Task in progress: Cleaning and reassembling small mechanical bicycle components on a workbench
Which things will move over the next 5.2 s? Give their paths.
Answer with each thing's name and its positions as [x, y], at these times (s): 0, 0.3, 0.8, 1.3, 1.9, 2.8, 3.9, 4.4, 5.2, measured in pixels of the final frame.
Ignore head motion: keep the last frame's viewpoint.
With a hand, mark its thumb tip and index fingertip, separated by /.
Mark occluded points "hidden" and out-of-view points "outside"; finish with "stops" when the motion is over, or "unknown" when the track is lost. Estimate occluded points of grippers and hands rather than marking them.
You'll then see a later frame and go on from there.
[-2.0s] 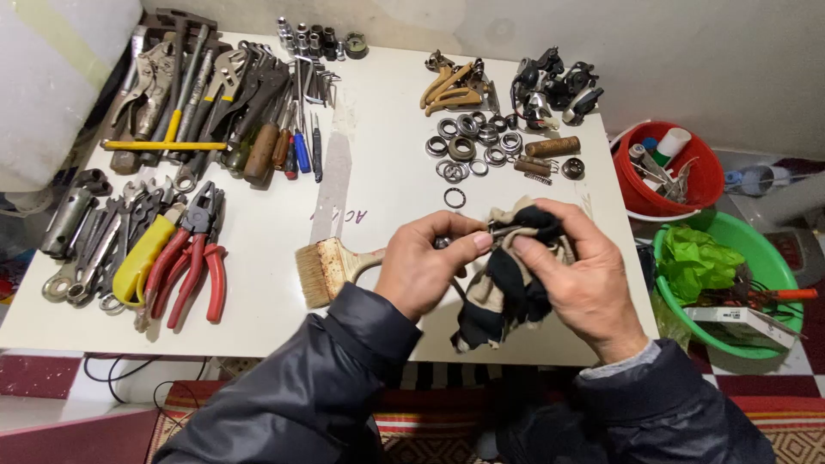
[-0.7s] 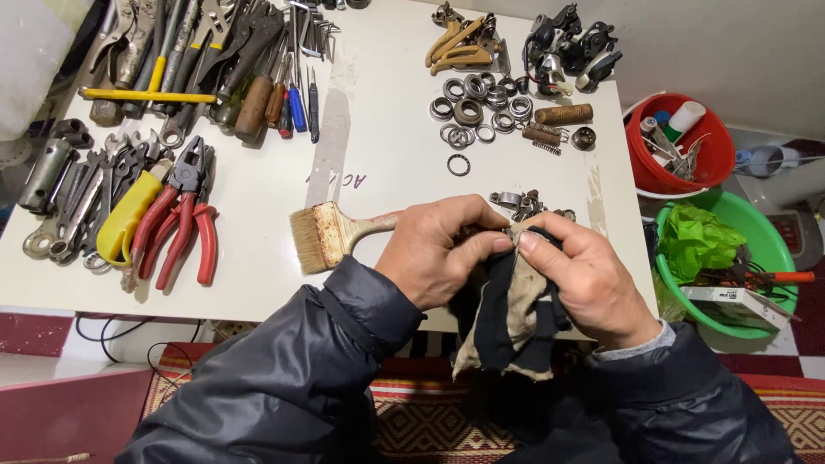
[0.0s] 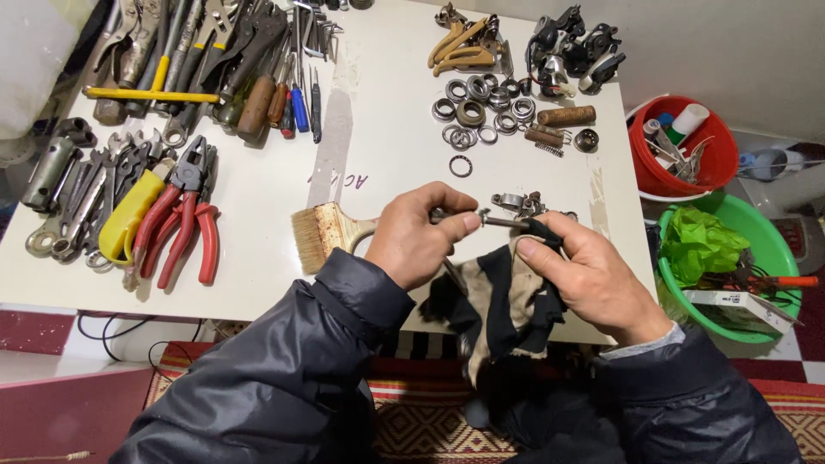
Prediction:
black and beige rag: [500, 303] [488, 277] [488, 277] [488, 277] [488, 277] [488, 277] [488, 277] [478, 264] [523, 187]
small metal fitting with rod: [449, 238] [447, 241] [470, 245] [476, 233] [473, 233] [471, 242] [478, 246] [465, 232] [462, 236]
metal bolt: [505, 222] [500, 210] [531, 217] [551, 211] [523, 230] [530, 241] [525, 240] [498, 205] hidden
left hand: [476, 219]/[473, 207] [473, 212]/[467, 207] [494, 234]/[490, 211] [486, 229]/[493, 209] [476, 212]/[496, 218] [493, 223]/[489, 228] [498, 246]/[499, 250] [480, 224]/[479, 225] [485, 230]/[486, 230]
right hand: [521, 236]/[516, 240] [504, 242]/[510, 223] [531, 215]/[523, 200] [546, 219]/[534, 202] [520, 239]/[519, 230] [512, 251]/[516, 216] [535, 237]/[530, 217] [472, 294]/[467, 268] [511, 230]/[532, 183]

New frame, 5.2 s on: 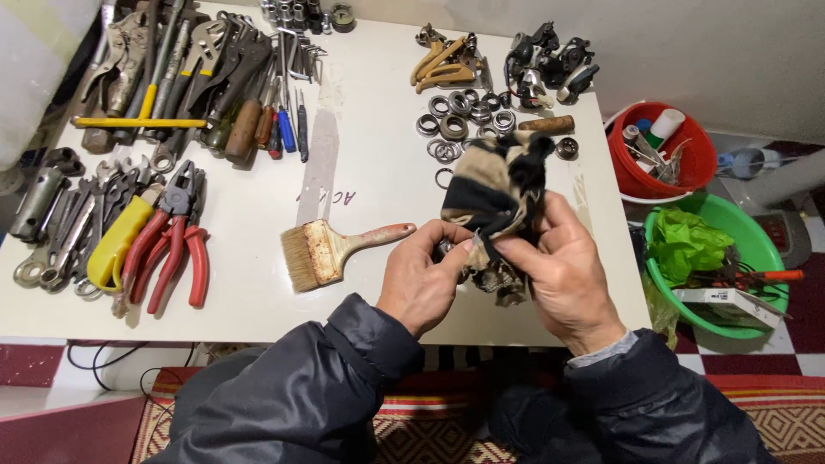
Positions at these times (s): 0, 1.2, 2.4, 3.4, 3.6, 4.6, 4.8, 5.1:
black and beige rag: [498, 200] [509, 221] [481, 285] stops
small metal fitting with rod: [446, 249] [458, 269] [463, 250] [454, 242] [455, 240] [461, 242] stops
metal bolt: hidden hidden [483, 244] [498, 249] [502, 247] [505, 243] stops
left hand: [468, 242]/[469, 242] [487, 265]/[483, 266] [463, 251]/[454, 250] [480, 233]/[476, 228] [481, 232]/[477, 227] [486, 240]/[487, 230] [477, 238]/[478, 229] [481, 246]/[487, 239]
right hand: [491, 241]/[509, 195] [503, 235]/[519, 184] [488, 265]/[486, 223] [492, 264]/[500, 243] [496, 260]/[498, 241] [500, 255]/[504, 228] [497, 261]/[504, 233] [503, 260]/[512, 232]

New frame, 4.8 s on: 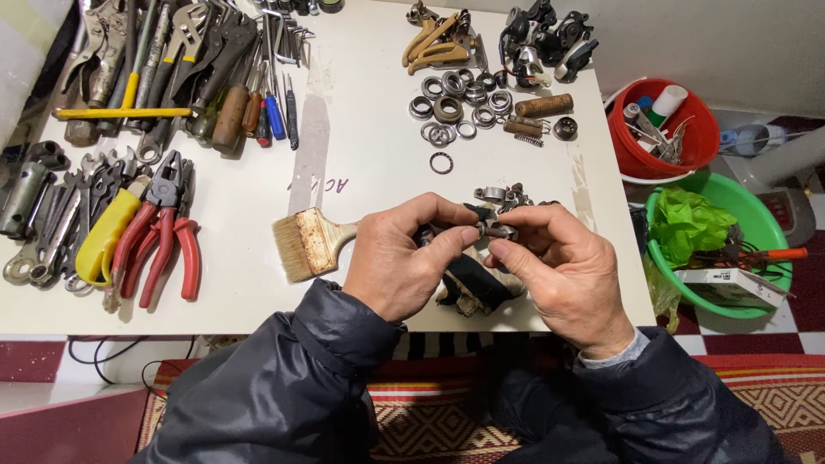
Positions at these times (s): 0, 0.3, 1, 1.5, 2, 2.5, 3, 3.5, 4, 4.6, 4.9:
small metal fitting with rod: [451, 229] [454, 234] [454, 232] [452, 231] [452, 232] [461, 240] stops
left hand: [471, 224]/[472, 215] [475, 233]/[480, 225] [472, 223]/[474, 219] [470, 226]/[472, 219] [472, 228]/[472, 224] [473, 238]/[475, 232] [468, 237]/[472, 245] [465, 238]/[468, 252] [463, 236]/[463, 259] [464, 244]/[466, 251] [472, 256]/[470, 244]

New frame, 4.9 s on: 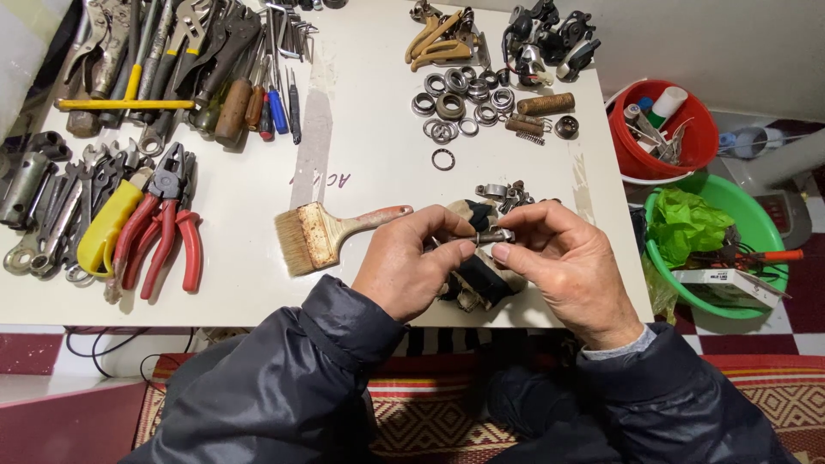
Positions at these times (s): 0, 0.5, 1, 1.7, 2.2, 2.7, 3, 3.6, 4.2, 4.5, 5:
left hand: [474, 250]/[472, 238] [470, 250]/[466, 239] [474, 257]/[467, 242] [468, 247]/[466, 238] [465, 243]/[467, 237] [466, 239]/[470, 252] [463, 240]/[467, 258] [467, 245]/[469, 252] [464, 242]/[469, 252] [462, 239]/[464, 256] [464, 246]/[467, 246]
right hand: [492, 249]/[500, 220] [492, 254]/[500, 225] [497, 258]/[496, 228] [497, 259]/[498, 226] [500, 255]/[496, 227] [507, 262]/[500, 230] [506, 262]/[499, 231] [505, 262]/[503, 234] [501, 259]/[496, 230] stops

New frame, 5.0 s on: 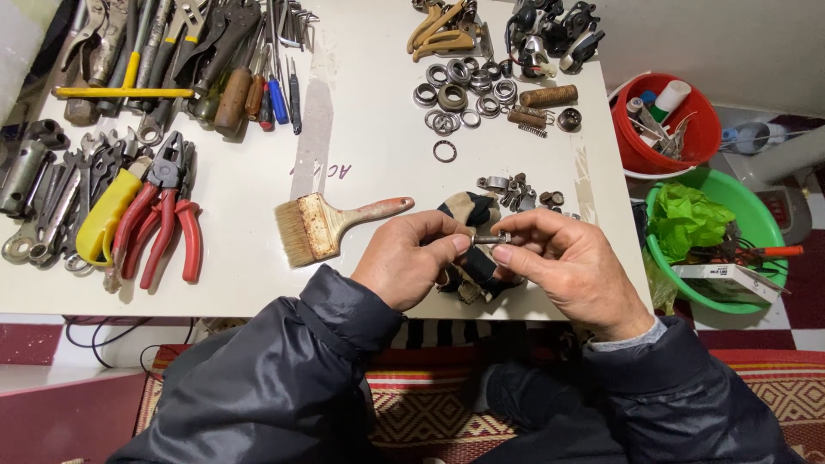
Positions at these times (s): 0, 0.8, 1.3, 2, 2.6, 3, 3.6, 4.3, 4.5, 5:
small metal fitting with rod: [465, 241] [468, 245] [468, 249] [467, 248] [471, 256] [469, 254] [474, 245] [477, 247] [477, 247] [482, 241]
left hand: [465, 241]/[468, 241] [472, 247]/[473, 247] [471, 255]/[469, 252] [469, 256]/[466, 246] [469, 264]/[467, 254] [464, 256]/[468, 253] [473, 243]/[477, 239] [478, 251]/[480, 251] [479, 242]/[480, 247] [488, 239]/[488, 244]
right hand: [500, 252]/[496, 229] [502, 253]/[496, 225] [500, 259]/[492, 234] [503, 257]/[494, 232] [499, 266]/[491, 237] [494, 267]/[490, 236] [497, 260]/[491, 236] [486, 263]/[481, 239] [488, 256]/[482, 232] [497, 248]/[489, 225]

